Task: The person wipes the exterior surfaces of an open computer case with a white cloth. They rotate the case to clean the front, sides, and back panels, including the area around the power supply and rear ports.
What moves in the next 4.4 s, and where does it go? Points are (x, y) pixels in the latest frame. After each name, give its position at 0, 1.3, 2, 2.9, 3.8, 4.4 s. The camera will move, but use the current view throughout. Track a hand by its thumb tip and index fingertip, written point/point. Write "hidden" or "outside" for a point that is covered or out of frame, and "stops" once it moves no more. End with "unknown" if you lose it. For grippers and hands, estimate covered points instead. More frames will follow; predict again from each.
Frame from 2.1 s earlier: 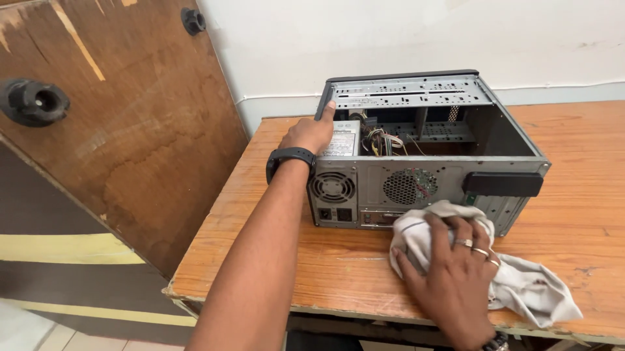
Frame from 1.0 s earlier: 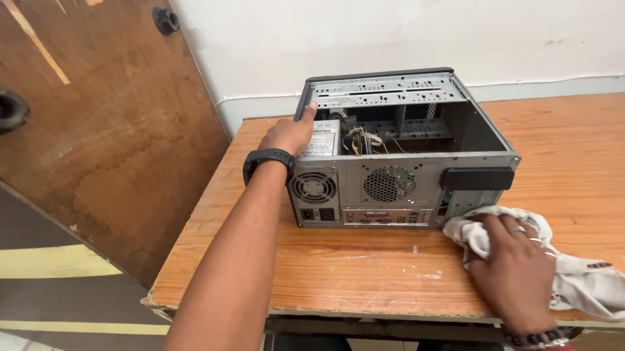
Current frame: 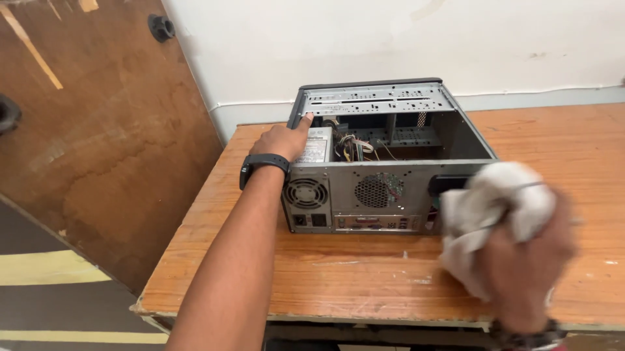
white cloth: (491, 222) (506, 212) (489, 236) (310, 224) (365, 263) (470, 188)
right hand: (511, 207)/(521, 194) (467, 199)/(479, 172) (494, 201)/(507, 174) (313, 227)/(286, 194) (375, 247)/(357, 218) (475, 147)/(469, 127)

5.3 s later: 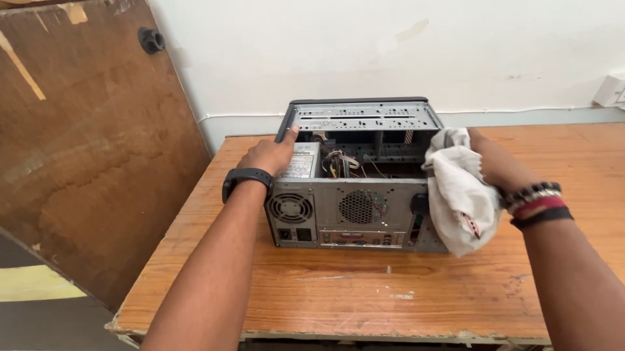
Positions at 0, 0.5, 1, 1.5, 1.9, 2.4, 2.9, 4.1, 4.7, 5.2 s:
white cloth: (460, 192) (468, 205) (471, 202) (430, 159) (403, 131) (365, 124) (371, 126) (388, 127) (324, 146) (344, 139)
open computer case: (366, 175) (367, 183) (368, 192) (377, 190) stops
left hand: (297, 128)/(276, 154) (284, 142)/(275, 156) (276, 150)/(271, 166) (278, 152)/(274, 167) (278, 151)/(276, 167) (280, 150)/(277, 166) (280, 149)/(276, 167) (275, 145)/(271, 163) (268, 131)/(268, 157) (274, 120)/(274, 157)
right hand: (446, 161)/(444, 140) (460, 174)/(466, 155) (463, 165)/(467, 148) unknown

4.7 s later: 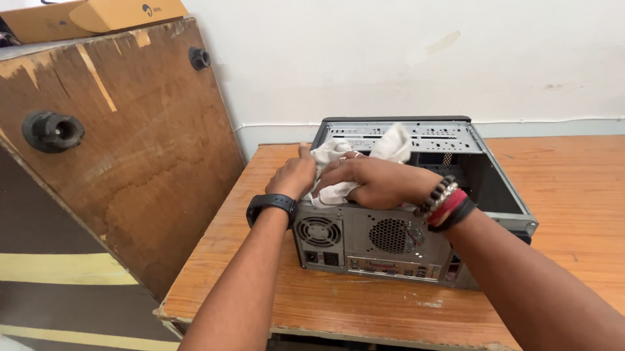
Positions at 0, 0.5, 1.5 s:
white cloth: (356, 158) (375, 151) (387, 173)
left hand: (302, 143)/(300, 167) (309, 133)/(306, 166) (326, 145)/(303, 172)
right hand: (361, 191)/(317, 188) (340, 175)/(324, 153) (415, 177)/(399, 162)

